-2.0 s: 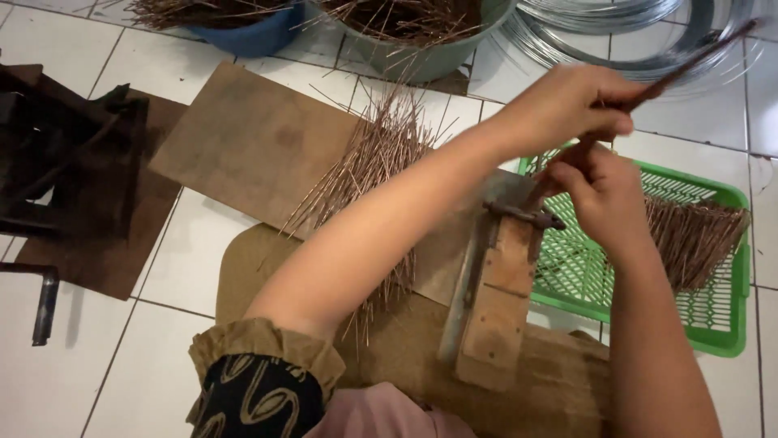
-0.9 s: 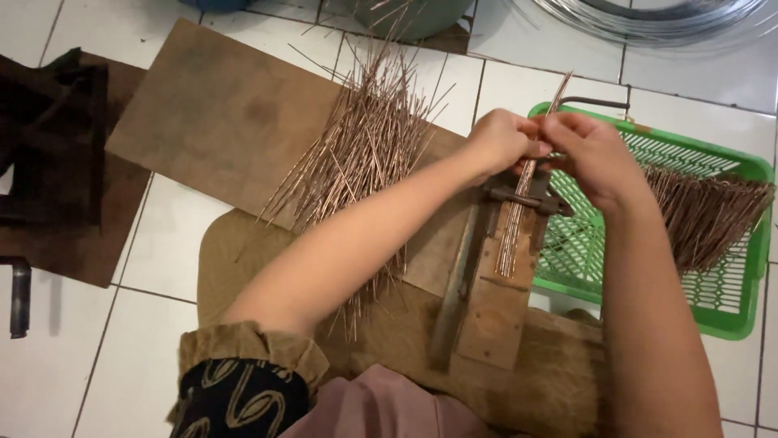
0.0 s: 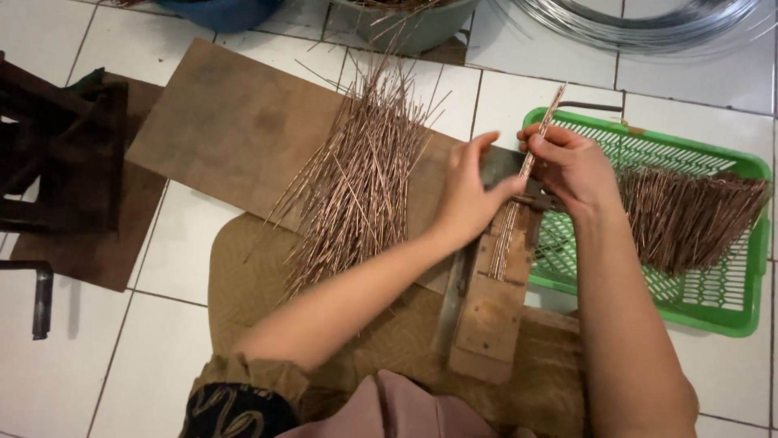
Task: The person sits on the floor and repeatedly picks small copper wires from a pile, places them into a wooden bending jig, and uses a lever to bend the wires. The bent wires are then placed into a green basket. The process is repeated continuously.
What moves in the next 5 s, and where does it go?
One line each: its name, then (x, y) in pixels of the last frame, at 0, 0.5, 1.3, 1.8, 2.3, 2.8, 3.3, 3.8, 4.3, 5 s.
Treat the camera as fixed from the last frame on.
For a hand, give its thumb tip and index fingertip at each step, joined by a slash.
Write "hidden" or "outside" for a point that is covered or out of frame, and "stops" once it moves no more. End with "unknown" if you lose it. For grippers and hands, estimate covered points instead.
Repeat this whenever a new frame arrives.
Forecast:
small bundle of copper wires: (524, 180) (523, 181) (520, 182) (494, 255) (490, 281) (493, 270) (498, 267) (495, 262) (503, 264) (504, 190)
bent metal jig lever: (564, 105) (564, 105) (588, 81) (589, 201) (590, 331) (570, 337) (644, 86) (545, 119) stops
left hand: (529, 185)/(498, 139) (518, 227)/(468, 171) (513, 229)/(468, 172) (505, 224)/(450, 177) (511, 235)/(453, 174) (510, 234)/(461, 178) (516, 236)/(466, 176) (514, 235)/(484, 172) (525, 260)/(518, 210) (495, 217)/(472, 167)
right hand: (531, 140)/(529, 130) (532, 136)/(528, 131) (600, 59)/(654, 14) unknown

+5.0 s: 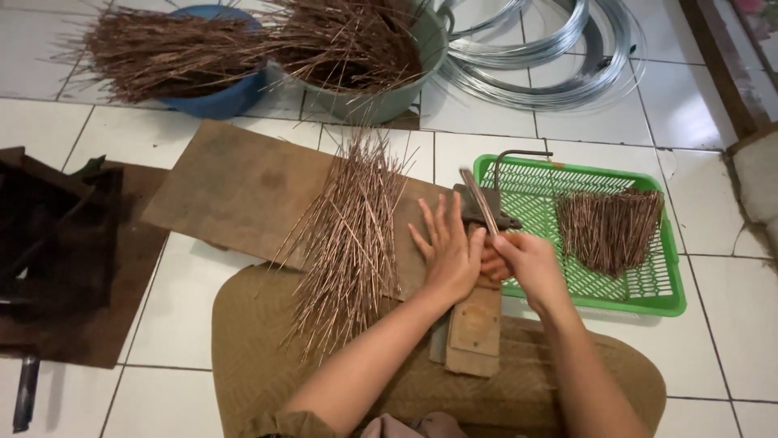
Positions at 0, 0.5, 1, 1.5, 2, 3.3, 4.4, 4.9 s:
small bundle of copper wires: (481, 209) (529, 212) (488, 221) hidden hidden hidden hidden hidden
small bundle of copper wires: hidden hidden hidden hidden hidden (384, 127) (452, 209) (432, 232)
left hand: (482, 226)/(456, 191) (508, 265)/(476, 198) (499, 248)/(471, 205) (376, 227)/(345, 231) (368, 226)/(353, 223) (423, 174)/(433, 164) (466, 208)/(466, 189) (439, 227)/(437, 210)
right hand: (497, 239)/(493, 238) (521, 229)/(518, 232) (483, 242)/(491, 250) (505, 232)/(505, 248) (506, 239)/(504, 242) (505, 232)/(495, 217) (486, 250)/(476, 239) (480, 248)/(478, 242)

